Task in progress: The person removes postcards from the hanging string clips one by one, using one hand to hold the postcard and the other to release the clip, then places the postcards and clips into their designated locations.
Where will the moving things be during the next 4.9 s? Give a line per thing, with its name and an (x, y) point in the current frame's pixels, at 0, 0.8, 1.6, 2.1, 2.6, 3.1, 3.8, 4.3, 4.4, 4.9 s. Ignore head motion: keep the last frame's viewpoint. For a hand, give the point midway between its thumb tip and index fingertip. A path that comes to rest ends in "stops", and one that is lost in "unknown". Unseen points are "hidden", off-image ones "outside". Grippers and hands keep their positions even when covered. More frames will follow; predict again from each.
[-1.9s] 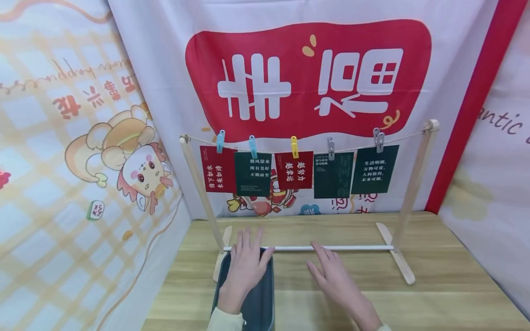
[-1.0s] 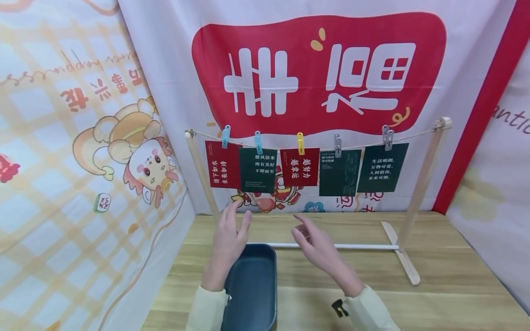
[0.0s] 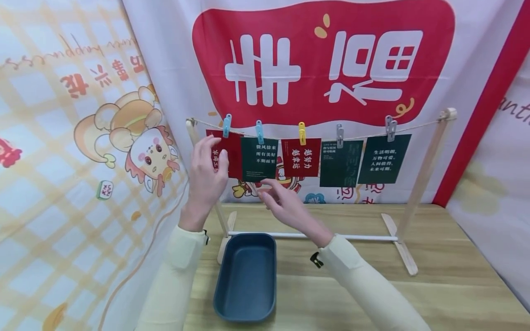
red postcard with eight large characters: (227, 154) (227, 154) (227, 154) (225, 161) (224, 162) (223, 160) (223, 161) (222, 163) (222, 164) (218, 172)
light blue clothespin: (226, 126) (226, 126) hidden hidden hidden hidden (227, 129) (225, 121) (225, 120) (221, 106)
left hand: (220, 146) (218, 111) (232, 116) (232, 115) (230, 115) (229, 117) (227, 113) (224, 105) (223, 103) (218, 95)
right hand: (255, 190) (248, 175) (242, 173) (233, 171) (231, 171) (231, 171) (231, 171) (231, 175) (230, 175) (229, 182)

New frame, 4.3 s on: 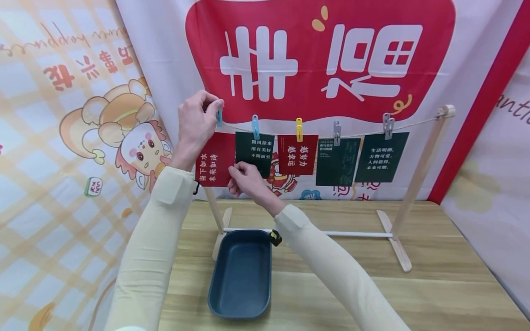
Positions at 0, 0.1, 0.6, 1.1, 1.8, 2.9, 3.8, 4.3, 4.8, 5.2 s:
red postcard with eight large characters: (215, 160) (215, 161) (211, 169) (221, 185) (249, 198) (296, 209) (334, 242) (350, 259) (360, 274) (372, 284)
light blue clothespin: (219, 117) (219, 115) (215, 100) (207, 106) (215, 121) (226, 170) (237, 209) (243, 224) (248, 239) (247, 248)
left hand: (218, 100) (217, 98) (212, 89) (200, 95) (208, 116) (217, 173) (230, 210) (235, 225) (241, 240) (241, 247)
right hand: (225, 172) (225, 172) (223, 179) (234, 192) (259, 206) (302, 216) (340, 250) (355, 268) (368, 281) (379, 289)

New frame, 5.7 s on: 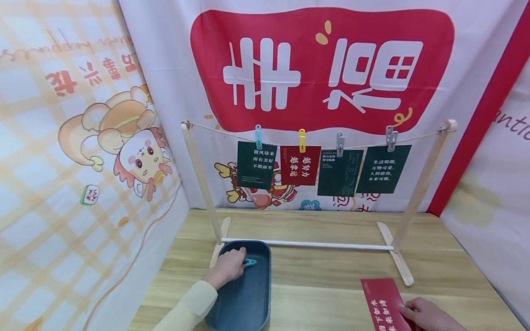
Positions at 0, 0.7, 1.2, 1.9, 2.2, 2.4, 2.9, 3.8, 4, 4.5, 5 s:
red postcard with eight large characters: (385, 306) (384, 306) (388, 311) outside stops
left hand: (241, 259) (242, 259) (242, 251) (237, 218) (235, 202) (232, 188) (236, 157) (254, 129) (258, 126) (259, 127) (260, 131)
right hand: (391, 308) (393, 313) (387, 299) (365, 261) (360, 242) (350, 232) (318, 208) (271, 189) (272, 182) (261, 179) (262, 179)

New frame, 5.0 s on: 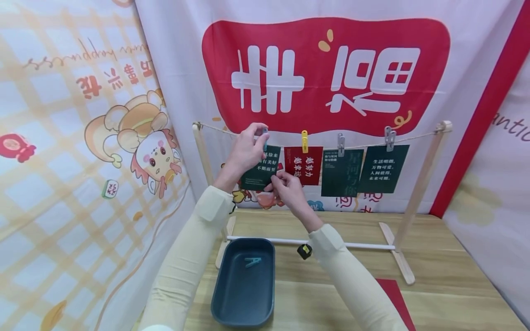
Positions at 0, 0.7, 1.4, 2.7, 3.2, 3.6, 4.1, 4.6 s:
dark green postcard with white text: (261, 169) (260, 172) (262, 179) (311, 216) (335, 239) (354, 260) (379, 285) (387, 298)
light blue clothespin: (265, 139) (267, 141) (268, 132) (260, 171) (253, 190) (254, 215) (254, 241) (256, 267)
left hand: (266, 132) (268, 129) (267, 124) (250, 175) (243, 192) (246, 214) (248, 239) (251, 265)
right hand: (267, 177) (266, 180) (268, 189) (316, 223) (341, 246) (358, 266) (384, 292) (395, 305)

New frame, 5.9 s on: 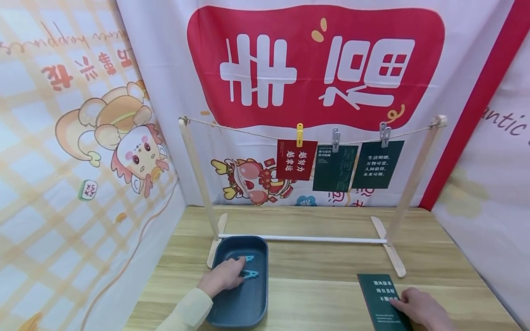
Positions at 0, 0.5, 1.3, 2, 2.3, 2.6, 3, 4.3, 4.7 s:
left hand: (241, 268) (241, 266) (241, 236) (249, 207) (254, 194) (262, 175) (275, 156) (297, 133) (300, 130)
right hand: (389, 304) (384, 294) (351, 246) (337, 220) (330, 205) (323, 196) (316, 188) (306, 174) (307, 173)

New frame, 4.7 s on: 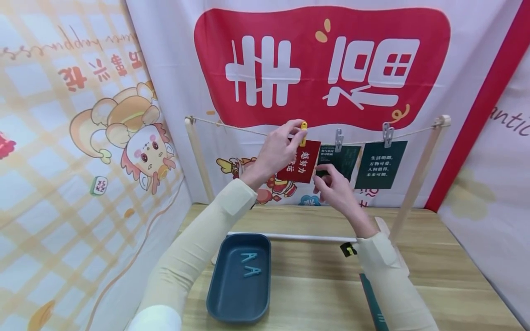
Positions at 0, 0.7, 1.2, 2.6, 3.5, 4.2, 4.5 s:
red postcard with six large characters: (299, 163) (298, 164) (298, 164) (299, 183) (324, 219) (356, 234) (361, 249)
yellow clothespin: (304, 134) (302, 135) (303, 134) (294, 132) (278, 162) (253, 185) (247, 194)
left hand: (303, 130) (302, 131) (302, 129) (294, 128) (270, 161) (250, 185) (243, 192)
right hand: (310, 173) (304, 172) (302, 172) (306, 191) (331, 225) (362, 246) (369, 259)

